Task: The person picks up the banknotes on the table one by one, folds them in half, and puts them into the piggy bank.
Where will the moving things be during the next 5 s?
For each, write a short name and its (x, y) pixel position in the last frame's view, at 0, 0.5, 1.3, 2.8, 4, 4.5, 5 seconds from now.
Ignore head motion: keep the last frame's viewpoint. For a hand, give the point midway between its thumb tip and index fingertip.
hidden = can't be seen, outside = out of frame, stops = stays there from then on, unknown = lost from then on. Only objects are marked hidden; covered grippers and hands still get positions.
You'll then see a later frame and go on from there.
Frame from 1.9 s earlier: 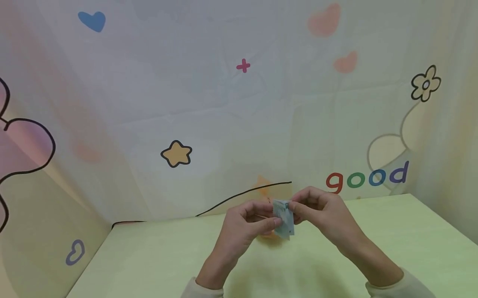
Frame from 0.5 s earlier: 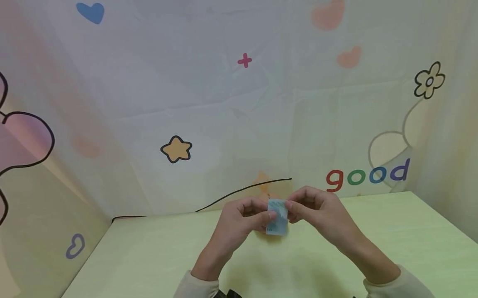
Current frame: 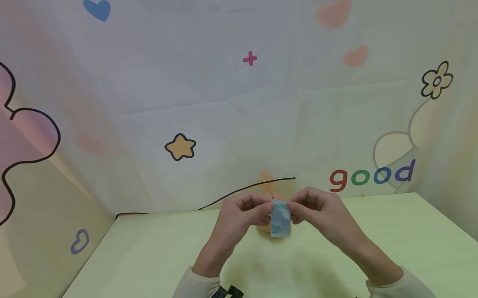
light blue banknote: (281, 219) (280, 220) (282, 217) (287, 212) (292, 206) stops
left hand: (273, 202) (273, 202) (274, 204) (279, 207) (284, 209) (286, 212) (288, 216)
right hand: (286, 203) (285, 204) (289, 201) (294, 195) (299, 191) stops

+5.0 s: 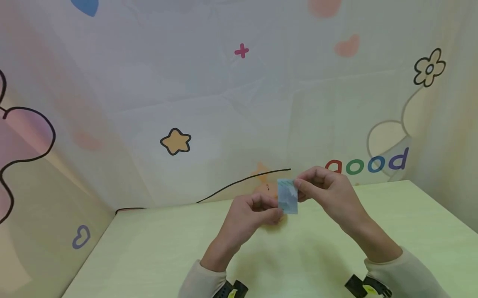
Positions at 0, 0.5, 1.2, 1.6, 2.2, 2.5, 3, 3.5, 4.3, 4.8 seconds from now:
light blue banknote: (288, 196) (287, 198) (287, 197) (286, 199) (283, 204) (283, 205) (281, 209) (279, 210) (278, 214) (283, 209)
left hand: (281, 207) (281, 209) (280, 208) (277, 200) (273, 194) (276, 196) (278, 198) (278, 197) (276, 196) (281, 197)
right hand: (293, 181) (293, 183) (293, 182) (292, 184) (288, 188) (286, 189) (282, 194) (281, 194) (281, 198) (284, 193)

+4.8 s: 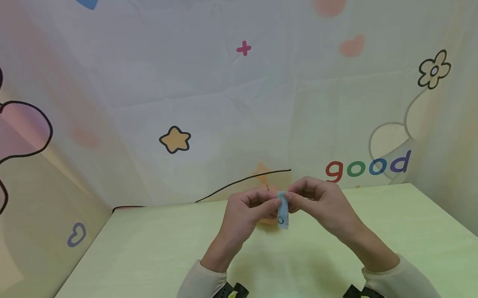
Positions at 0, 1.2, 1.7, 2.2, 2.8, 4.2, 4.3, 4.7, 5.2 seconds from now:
light blue banknote: (283, 210) (286, 206) (288, 204) (288, 203) (291, 201) (288, 213) (287, 213) (299, 195) (291, 181)
left hand: (281, 198) (283, 205) (285, 208) (286, 208) (286, 210) (285, 218) (284, 218) (269, 199) (264, 180)
right hand: (284, 194) (288, 189) (289, 188) (291, 187) (292, 185) (290, 196) (290, 197) (302, 183) (296, 169)

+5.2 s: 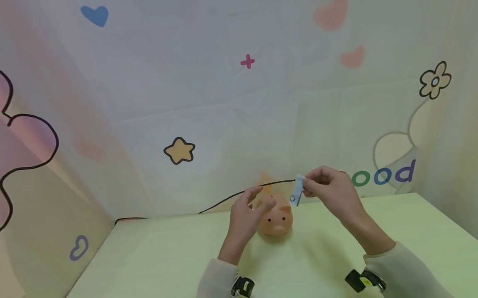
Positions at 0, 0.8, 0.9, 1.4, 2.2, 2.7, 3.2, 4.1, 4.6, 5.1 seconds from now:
light blue banknote: (297, 190) (288, 182) (286, 183) (279, 184) (275, 189) (275, 189) (274, 190) (273, 193) stops
right hand: (301, 178) (292, 173) (290, 173) (282, 175) (278, 177) (278, 177) (276, 176) (275, 185) (273, 187) (274, 191)

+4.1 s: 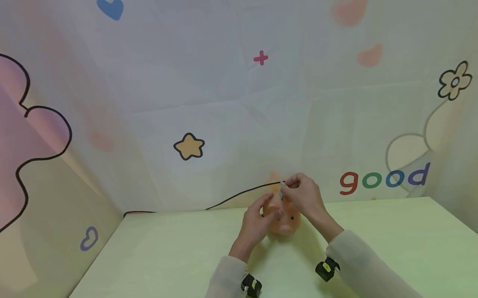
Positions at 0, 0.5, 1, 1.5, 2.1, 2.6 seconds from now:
right hand: (285, 184) (282, 186) (283, 190) (283, 195) stops

